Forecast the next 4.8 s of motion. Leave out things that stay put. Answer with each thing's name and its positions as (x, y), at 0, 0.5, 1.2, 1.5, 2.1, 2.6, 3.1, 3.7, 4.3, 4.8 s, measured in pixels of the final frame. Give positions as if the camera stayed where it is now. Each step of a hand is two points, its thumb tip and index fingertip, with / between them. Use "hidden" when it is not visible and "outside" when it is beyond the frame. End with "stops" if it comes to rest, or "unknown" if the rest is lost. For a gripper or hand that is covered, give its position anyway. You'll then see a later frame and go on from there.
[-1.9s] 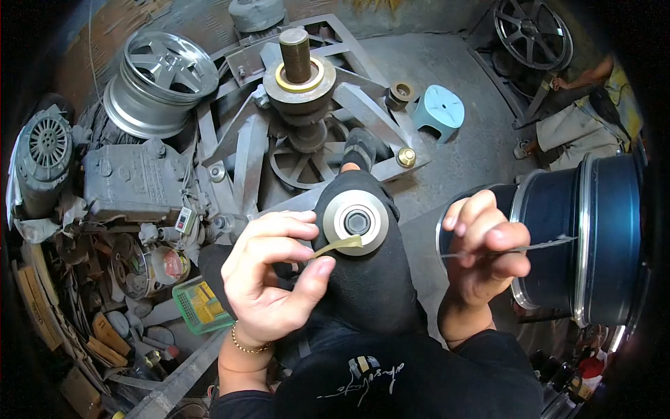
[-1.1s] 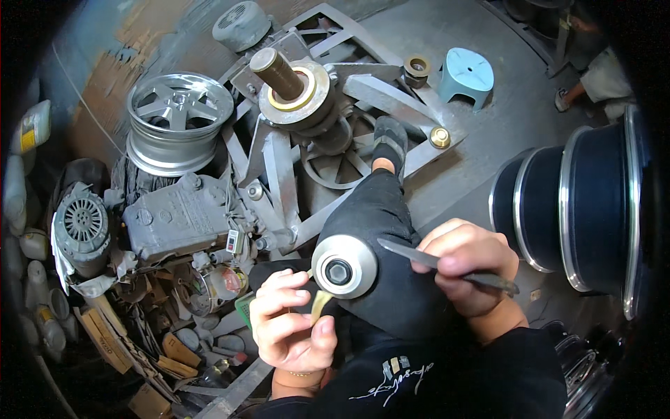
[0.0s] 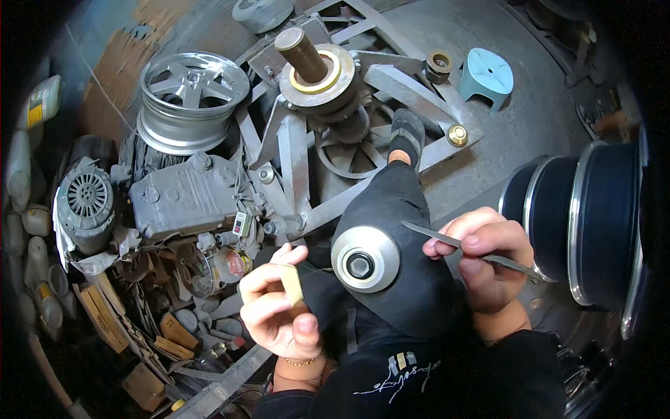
flat metal knife: (471, 249) (471, 288) (456, 311) (454, 303) (453, 300) (453, 299) (455, 302) (457, 302) (451, 308) (452, 304)
strip of yellow masking tape: (292, 285) (365, 294) (376, 290) (378, 288) (377, 288) (379, 287) (381, 284) (381, 276) (374, 284) (376, 278)
left hand: (322, 331)/(287, 291) (366, 303)/(348, 307) (372, 302)/(359, 308) (371, 299)/(358, 309) (371, 301)/(360, 307) (379, 300)/(360, 310) (382, 292)/(361, 307) (382, 283)/(369, 299) (382, 284)/(366, 306) (377, 281)/(367, 304)
right hand: (451, 269)/(461, 245) (439, 308)/(458, 282) (425, 327)/(432, 306) (422, 314)/(425, 294) (418, 310)/(424, 290) (418, 311)/(423, 288) (425, 316)/(432, 287) (420, 311)/(425, 287) (410, 314)/(412, 295) (409, 307)/(411, 289)

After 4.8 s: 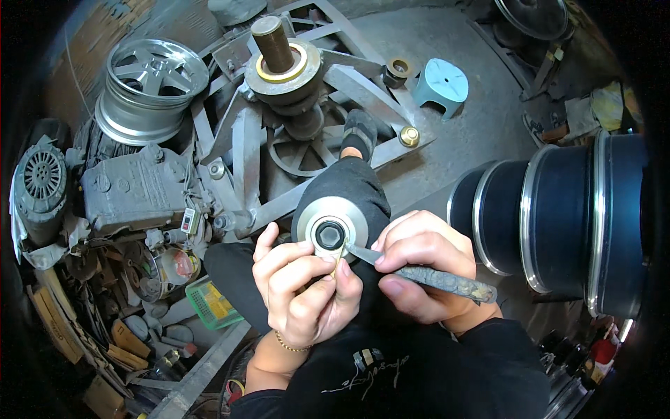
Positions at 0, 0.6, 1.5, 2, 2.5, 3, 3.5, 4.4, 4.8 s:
flat metal knife: (423, 274) (422, 271) (439, 265) (430, 280) (422, 277) (425, 262) (430, 235) (431, 241) (432, 246)
left hand: (340, 261)/(334, 281) (343, 261)/(333, 280) (343, 261)/(333, 279) (344, 261)/(334, 280) (350, 262)/(338, 278) (347, 259)/(334, 280) (342, 253)/(331, 276) (331, 256)/(315, 275) (334, 259)/(322, 279)
right hand: (378, 282)/(380, 261) (373, 279)/(378, 257) (397, 279)/(395, 247) (381, 283)/(385, 259) (371, 276)/(376, 257) (357, 274)/(365, 241) (352, 265)/(362, 234) (355, 266)/(367, 238) (362, 271)/(371, 243)

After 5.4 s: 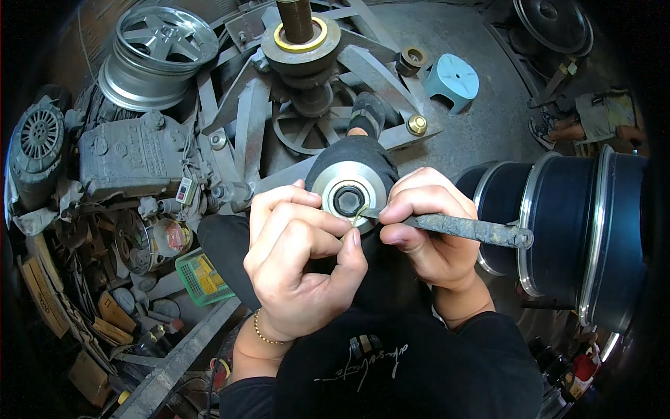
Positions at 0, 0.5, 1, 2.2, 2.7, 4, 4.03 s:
flat metal knife: (448, 224) (449, 224) (447, 226) (451, 227) (489, 217) (446, 233) (441, 234)
strip of yellow masking tape: (357, 217) (358, 217) (357, 218) (360, 216) (365, 217) (361, 239) (362, 239)
left hand: (347, 230)/(334, 252) (350, 229)/(336, 248) (351, 232)/(337, 252) (353, 227)/(336, 249) (350, 227)/(335, 249) (351, 251)/(319, 268) (352, 251)/(320, 268)
right hand: (371, 245)/(383, 216) (376, 239)/(385, 216) (375, 242)/(381, 218) (380, 235)/(389, 213) (427, 207)/(417, 189) (381, 241)/(384, 224) (380, 244)/(384, 227)

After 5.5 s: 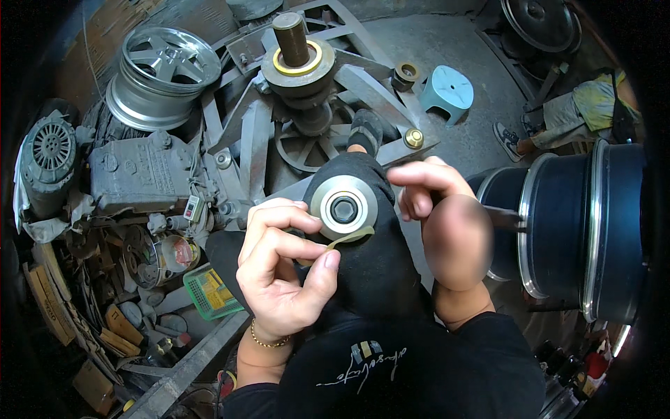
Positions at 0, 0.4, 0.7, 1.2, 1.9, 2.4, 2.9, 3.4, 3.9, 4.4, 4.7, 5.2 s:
flat metal knife: (492, 216) (458, 241) (436, 245) (434, 249) (428, 243) (427, 243) (428, 238) (431, 222) (436, 227) (434, 226) stops
strip of yellow masking tape: (350, 237) (339, 224) (352, 227) (355, 221) (352, 224) (349, 224) (345, 224) (347, 222) stops
left hand: (335, 253)/(319, 254) (346, 234)/(328, 259) (352, 238)/(338, 262) (351, 234)/(344, 256) (351, 236)/(346, 257) (350, 236)/(341, 259) (350, 232)/(339, 253) (348, 232)/(338, 252) stops
right hand: (434, 206)/(390, 176) (435, 271)/(402, 215) (409, 262)/(400, 222) (399, 261)/(406, 237) (389, 248)/(395, 225) (389, 247)/(394, 226) (383, 248)/(382, 222) (376, 235)/(376, 211) (382, 239)/(381, 219) unknown

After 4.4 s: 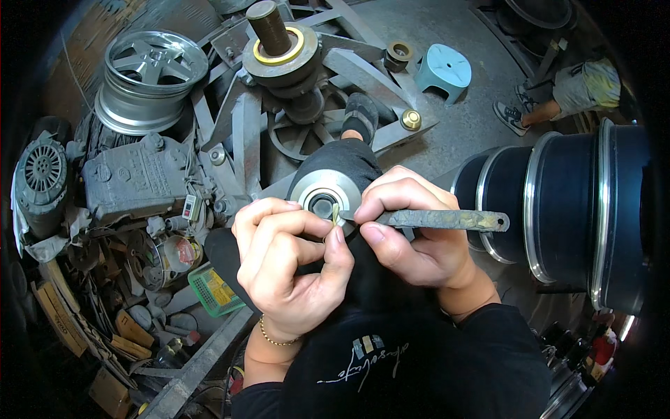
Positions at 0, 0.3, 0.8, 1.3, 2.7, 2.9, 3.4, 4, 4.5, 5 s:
flat metal knife: (429, 221) (427, 220) (425, 219) (420, 224) (464, 120) (464, 123) (474, 120) (482, 117) (436, 207) (430, 211)
left hand: (336, 229)/(321, 254) (336, 227)/(321, 251) (334, 228)/(321, 249) (332, 231)/(314, 251) (418, 161)/(391, 157) (419, 162)/(393, 159) (423, 154)/(396, 147) (398, 189)/(375, 189) (342, 236)/(329, 224) (313, 230)/(293, 211)

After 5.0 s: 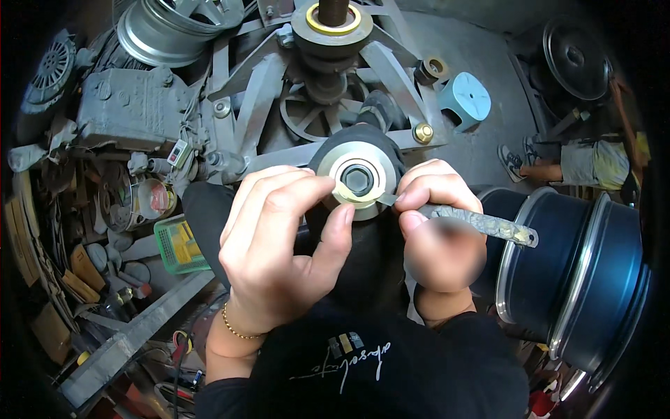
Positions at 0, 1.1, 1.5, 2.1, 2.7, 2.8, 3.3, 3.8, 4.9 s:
left hand: (333, 205)/(326, 177) (339, 213)/(334, 205) (334, 209)/(329, 202) (337, 204)/(332, 198) (337, 200)/(336, 191) (338, 200)/(335, 191) (339, 202)/(330, 197) (336, 201)/(332, 196) unknown

